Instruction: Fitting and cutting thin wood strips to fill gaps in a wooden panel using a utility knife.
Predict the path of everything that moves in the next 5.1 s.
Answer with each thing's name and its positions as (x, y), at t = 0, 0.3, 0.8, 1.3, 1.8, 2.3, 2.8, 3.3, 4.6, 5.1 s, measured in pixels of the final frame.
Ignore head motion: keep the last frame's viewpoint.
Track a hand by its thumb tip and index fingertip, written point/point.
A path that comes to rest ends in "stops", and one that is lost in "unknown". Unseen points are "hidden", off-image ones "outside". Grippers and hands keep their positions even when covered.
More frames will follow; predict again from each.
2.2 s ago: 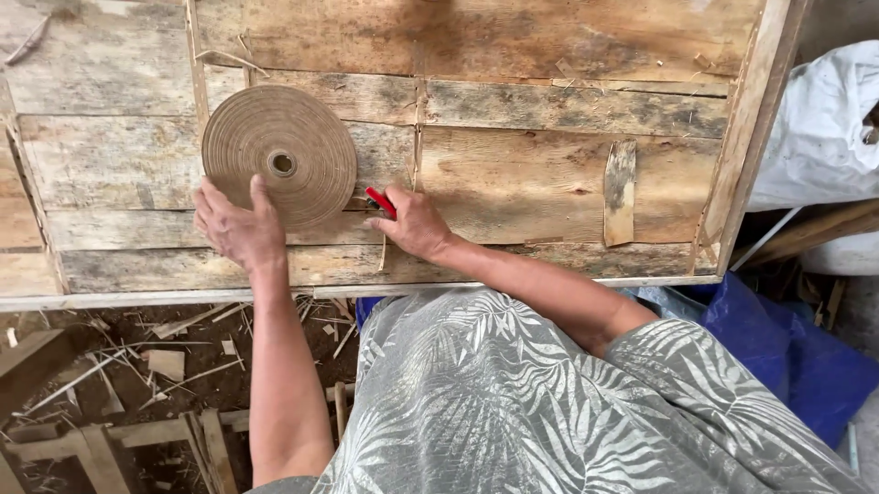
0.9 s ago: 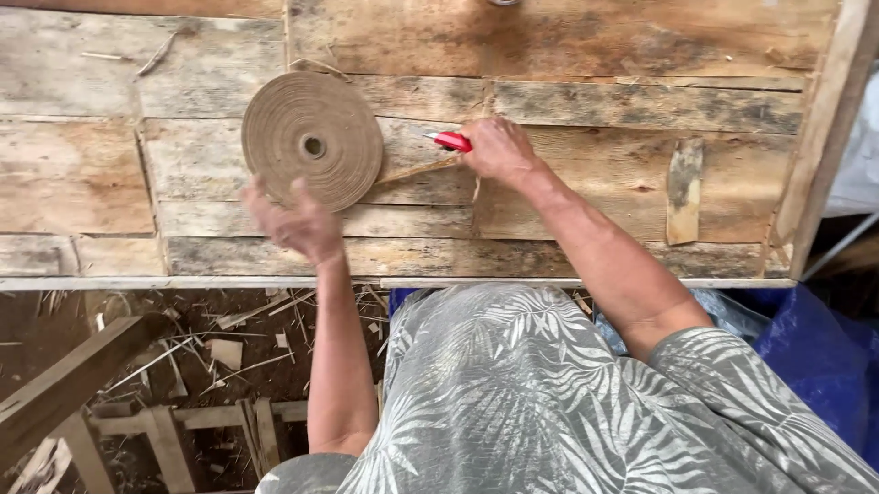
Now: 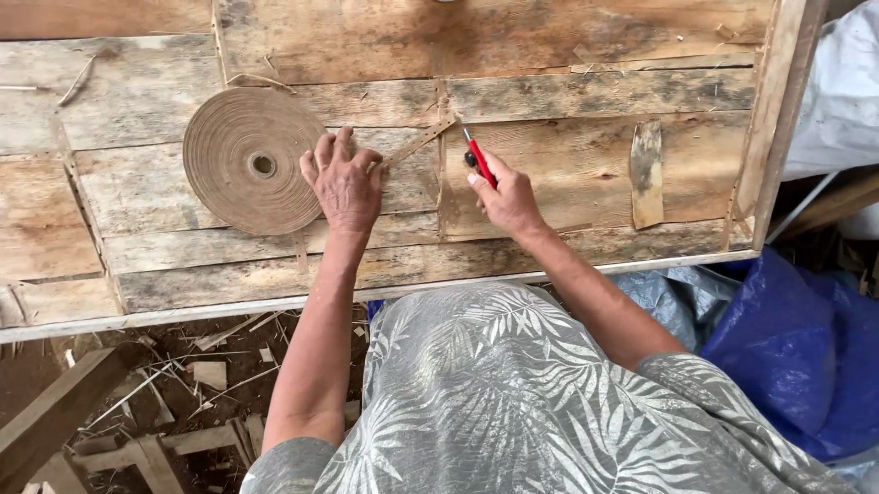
red utility knife: (479, 161) (479, 172) (481, 179) (478, 160) (461, 146) (439, 130) (427, 127) (421, 128) (424, 133) (470, 154)
left hand: (384, 168)/(375, 161) (384, 168)/(374, 161) (392, 161)/(399, 157) (416, 145)/(406, 134) (415, 144)/(405, 143) (395, 135)/(394, 123) (399, 142)/(404, 130) (399, 140)/(399, 131) (388, 144)/(396, 132) (399, 144)/(392, 129)
right hand: (474, 177)/(476, 150) (476, 185)/(474, 159) (481, 191)/(475, 167) (479, 178)/(472, 150) (467, 173)/(463, 138) (451, 165)/(442, 125) (446, 162)/(433, 126) (441, 164)/(427, 129) (452, 158)/(433, 134) (472, 177)/(472, 151)

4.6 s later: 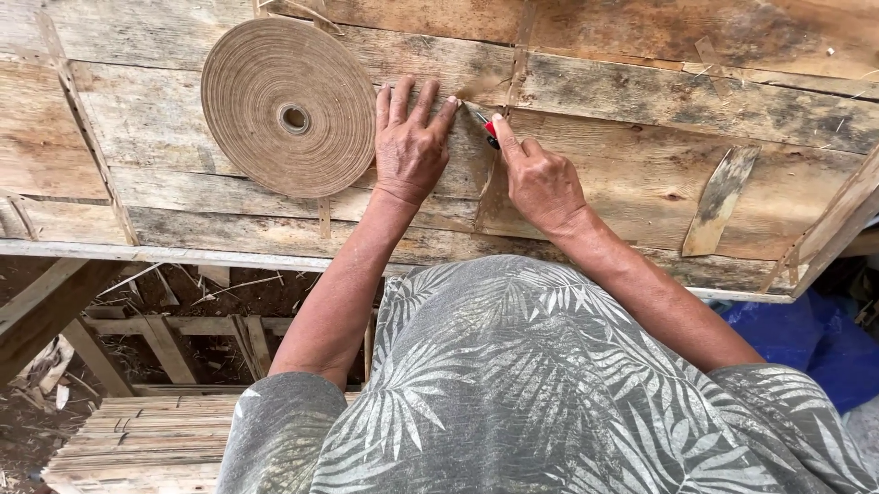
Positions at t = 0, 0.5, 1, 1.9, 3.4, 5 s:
red utility knife: (492, 132) (536, 168) hidden hidden (562, 168) (562, 168)
short piece of brown tape: hidden (487, 97) (483, 94) (475, 88) outside hidden
left hand: (441, 117)/(454, 103) (454, 121)/(450, 101) (438, 86)/(427, 50) (470, 100)/(469, 80) outside outside
right hand: (511, 149)/(497, 117) (528, 176)/(536, 145) (485, 94)/(477, 89) (486, 88)/(490, 77) outside outside

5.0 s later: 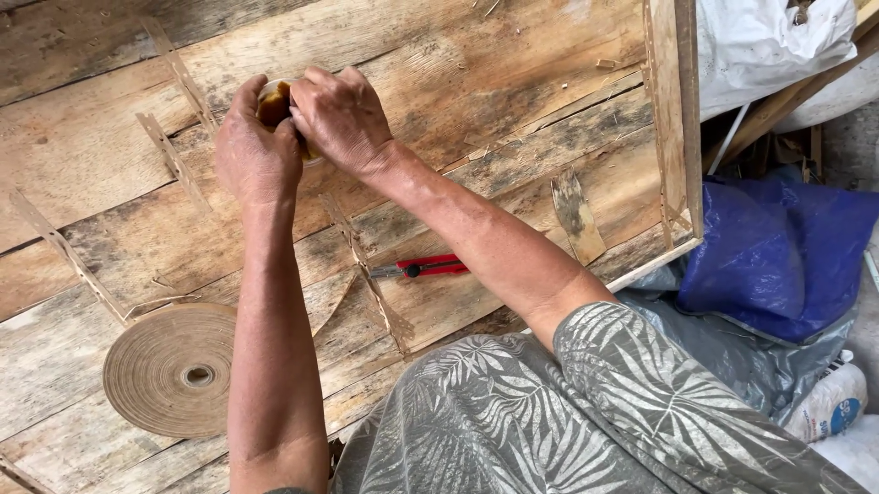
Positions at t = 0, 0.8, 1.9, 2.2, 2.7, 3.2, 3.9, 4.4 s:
left hand: (281, 127)/(258, 78) (259, 122)/(241, 82) (471, 198)/(462, 159) (470, 195)/(460, 157) (473, 194)/(460, 154) (475, 193)/(463, 154) (464, 191)/(461, 153) (463, 191)/(462, 150)

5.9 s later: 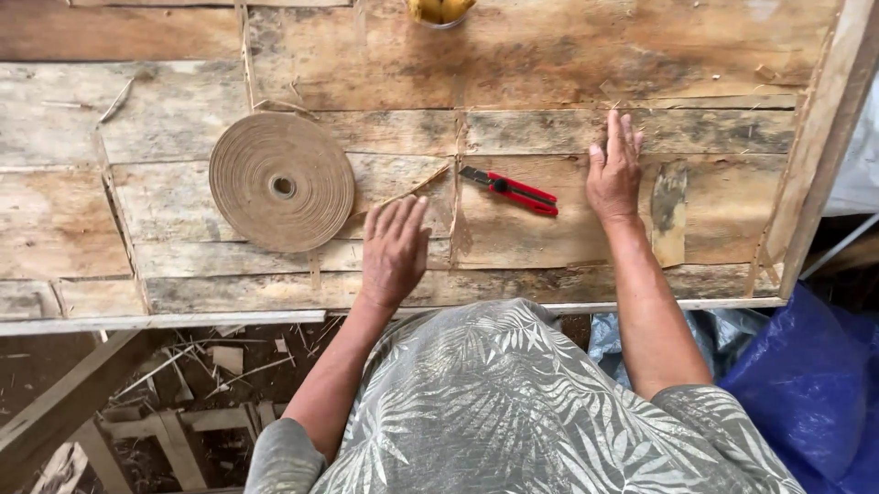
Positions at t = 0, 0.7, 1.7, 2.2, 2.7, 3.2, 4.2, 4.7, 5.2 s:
red utility knife: (515, 192) (506, 187) (473, 208) (451, 202) (439, 195) (438, 197) (475, 218) (488, 220) (488, 220)
left hand: (430, 228)/(427, 198) (345, 192)/(335, 169) (423, 178)/(421, 172) (411, 153)/(415, 161) (426, 156)/(417, 159) (415, 155)/(420, 160) (429, 161)/(429, 161) (409, 196)/(402, 199) (403, 201)/(405, 200)
right hand: (595, 148)/(612, 111) (515, 201)/(521, 178) (482, 223)/(473, 193) (468, 223)/(454, 188) (457, 218)/(444, 183) (456, 220)/(442, 185) (479, 227)/(481, 202) (448, 177)/(446, 167) (435, 168)/(433, 154)

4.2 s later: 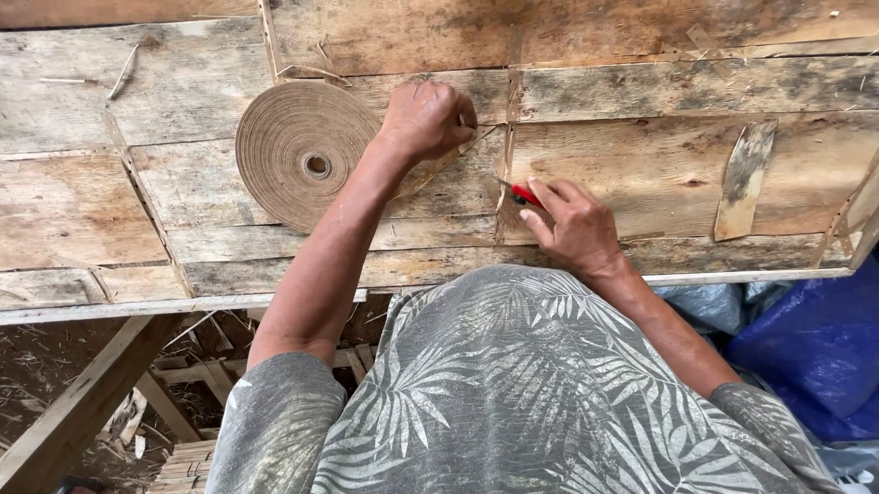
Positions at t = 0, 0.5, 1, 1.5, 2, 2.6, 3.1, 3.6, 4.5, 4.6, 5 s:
short piece of brown tape: (468, 140) (467, 147) (470, 162) (472, 165) (570, 49) outside hidden hidden outside outside outside
left hand: (472, 129)/(472, 129) (450, 170)/(442, 172) (448, 181)/(449, 178) (445, 182)/(443, 179) (451, 178)/(444, 106) outside outside outside outside outside outside
right hand: (529, 206)/(531, 176) (495, 149)/(492, 137) (481, 139)/(478, 123) (493, 149)/(489, 149) (573, 39)/(564, 40) outside outside outside outside outside outside

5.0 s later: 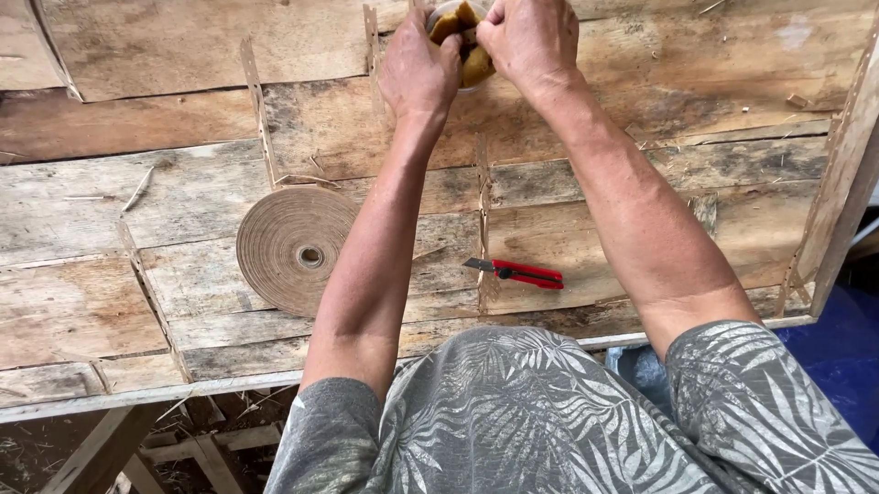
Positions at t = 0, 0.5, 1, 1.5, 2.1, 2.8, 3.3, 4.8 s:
short piece of brown tape: (470, 38) (540, 43) (543, 159) (524, 156) (497, 163) (490, 170) (494, 171) (476, 160)
left hand: (456, 36)/(435, 18) (431, 33)/(428, 35) (474, 160)/(467, 140) (472, 169)/(476, 141) (458, 169)/(466, 151) (479, 180)/(486, 160) (479, 183)/(487, 160) (475, 189)/(478, 155)
right hand: (497, 31)/(499, 51) (556, 40)/(566, 21) (547, 166)/(552, 161) (536, 166)/(538, 164) (511, 165)/(512, 168) (498, 167)/(500, 167) (505, 168)/(504, 170) (475, 209)/(478, 169)

